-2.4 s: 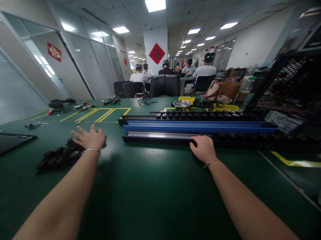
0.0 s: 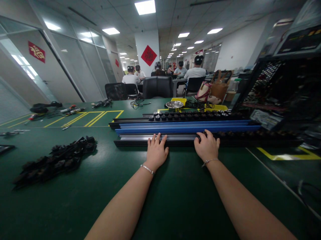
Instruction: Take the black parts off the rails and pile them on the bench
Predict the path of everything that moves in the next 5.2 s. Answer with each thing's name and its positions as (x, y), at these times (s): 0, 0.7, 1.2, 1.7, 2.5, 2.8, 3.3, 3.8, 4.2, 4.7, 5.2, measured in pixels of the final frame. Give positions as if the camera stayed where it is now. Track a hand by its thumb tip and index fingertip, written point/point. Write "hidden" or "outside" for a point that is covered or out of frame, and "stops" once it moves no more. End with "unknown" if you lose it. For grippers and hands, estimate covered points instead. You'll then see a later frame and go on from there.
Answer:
small black plastic part: hidden (196, 138) (194, 138) (191, 137) (185, 137) (183, 136) (180, 136) (177, 136) (176, 136) (174, 136) (172, 136)
right hand: (198, 138)/(197, 134) (194, 139)/(193, 134) (191, 139)/(191, 132) (191, 140)/(190, 132) (187, 142)/(186, 132) (185, 144)/(184, 132) (181, 146)/(181, 133) (179, 147)/(177, 134) (182, 146)/(180, 139) (180, 148)/(177, 139) (179, 150)/(174, 139)

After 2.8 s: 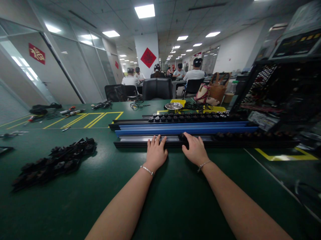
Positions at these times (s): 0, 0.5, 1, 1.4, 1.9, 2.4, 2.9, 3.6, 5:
small black plastic part: (183, 137) (180, 138) (176, 137) (176, 137) (173, 137) (171, 137) (168, 137) (165, 137) (152, 136)
left hand: (166, 149)/(166, 137) (166, 149)/(166, 137) (166, 149)/(165, 136) (166, 149)/(165, 136) (166, 149)/(166, 135) (168, 151)/(169, 136) (170, 152)/(172, 137) (170, 150)/(169, 137) (162, 141)/(157, 135)
right hand: (184, 145)/(183, 133) (180, 147)/(180, 134) (179, 148)/(176, 135) (181, 147)/(179, 140) (179, 149)/(176, 140) (178, 151)/(174, 140) (179, 151)/(171, 140) (183, 148)/(180, 138) (184, 148)/(180, 141)

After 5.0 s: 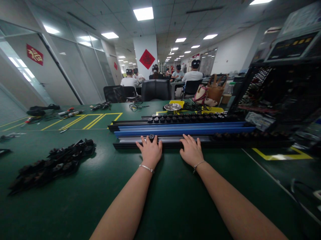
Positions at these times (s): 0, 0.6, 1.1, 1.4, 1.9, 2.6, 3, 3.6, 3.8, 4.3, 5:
small black plastic part: (151, 137) (147, 137) (144, 138) (143, 137) (139, 138) (135, 138) (133, 138) (133, 137) (133, 137) (130, 138) (125, 138)
left hand: (161, 142)/(156, 136) (153, 141)/(151, 136) (150, 140)/(149, 136) (148, 140)/(148, 136) (144, 139)/(144, 136) (140, 139)/(140, 136) (138, 139)/(138, 136) (138, 139)/(138, 136) (138, 139)/(138, 136) (136, 139)/(136, 136) (130, 139)/(130, 137)

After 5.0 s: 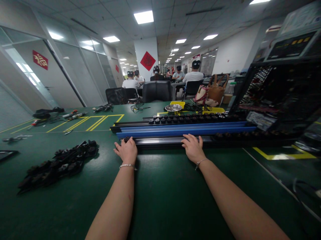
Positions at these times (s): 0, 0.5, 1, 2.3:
small black plastic part: (127, 139) (122, 140) (119, 140) (85, 143)
left hand: (132, 140)/(132, 138) (127, 140)/(127, 139) (123, 140)/(125, 138) (93, 144)/(91, 144)

